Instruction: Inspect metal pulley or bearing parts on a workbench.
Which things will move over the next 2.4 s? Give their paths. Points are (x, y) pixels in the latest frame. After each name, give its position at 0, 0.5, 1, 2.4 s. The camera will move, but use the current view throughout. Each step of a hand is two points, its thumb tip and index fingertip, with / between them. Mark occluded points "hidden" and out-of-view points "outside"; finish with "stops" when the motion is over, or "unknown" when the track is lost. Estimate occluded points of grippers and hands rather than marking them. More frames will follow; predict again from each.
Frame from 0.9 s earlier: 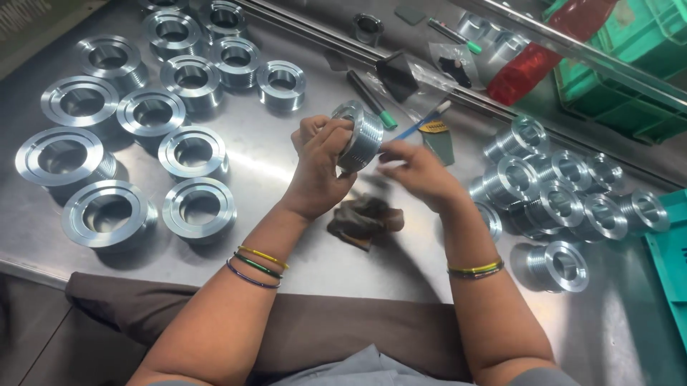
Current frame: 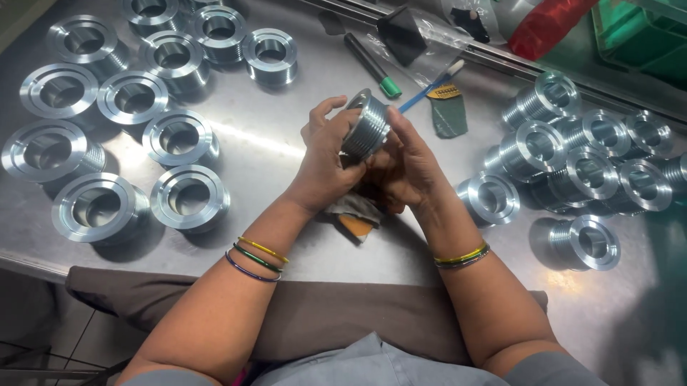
grooved silver metal pulley: (365, 127) (342, 123) (369, 163) hidden
grooved silver metal pulley: (179, 140) (179, 140) (179, 140) (301, 117)
left hand: (369, 165)/(370, 121) (311, 106)/(333, 116) (336, 99)/(336, 117) (306, 116)/(295, 122)
right hand: (391, 126)/(365, 115) (379, 122)/(361, 129) (373, 178)/(377, 160) (513, 159)/(515, 156)

